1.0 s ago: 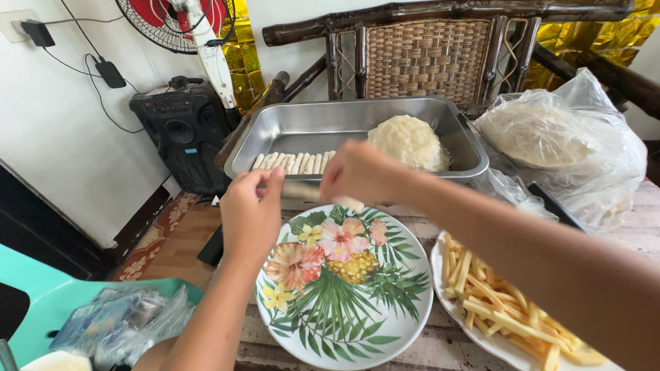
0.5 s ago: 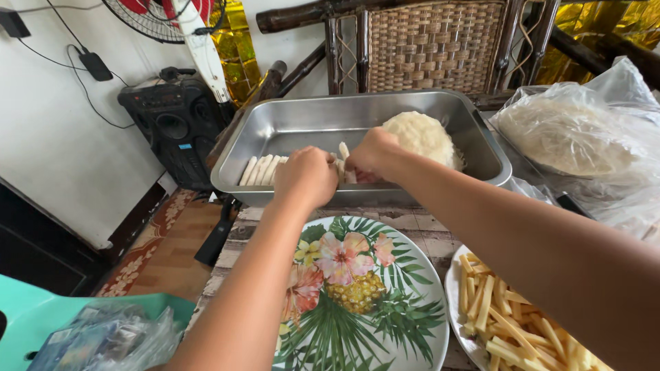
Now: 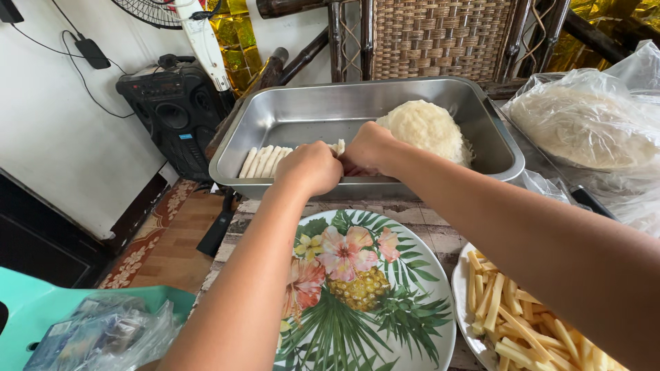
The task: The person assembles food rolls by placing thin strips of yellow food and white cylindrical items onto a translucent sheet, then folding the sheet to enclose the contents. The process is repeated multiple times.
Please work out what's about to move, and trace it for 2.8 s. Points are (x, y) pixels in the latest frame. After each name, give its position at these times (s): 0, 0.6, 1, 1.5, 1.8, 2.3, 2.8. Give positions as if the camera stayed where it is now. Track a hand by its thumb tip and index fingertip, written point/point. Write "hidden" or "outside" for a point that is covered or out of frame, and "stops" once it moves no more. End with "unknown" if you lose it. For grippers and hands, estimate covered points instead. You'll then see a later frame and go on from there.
left hand: (328, 167)/(330, 169) (311, 156)/(316, 152) (312, 156)/(321, 154) (392, 167)/(386, 153) (406, 178)/(401, 153) (406, 161)/(405, 156) (404, 141)/(400, 139)
right hand: (336, 166)/(350, 169) (347, 144)/(345, 133) (343, 142)/(339, 132) (419, 169)/(421, 153) (423, 149)/(422, 145) (432, 131)/(426, 135) (420, 155)/(420, 146)

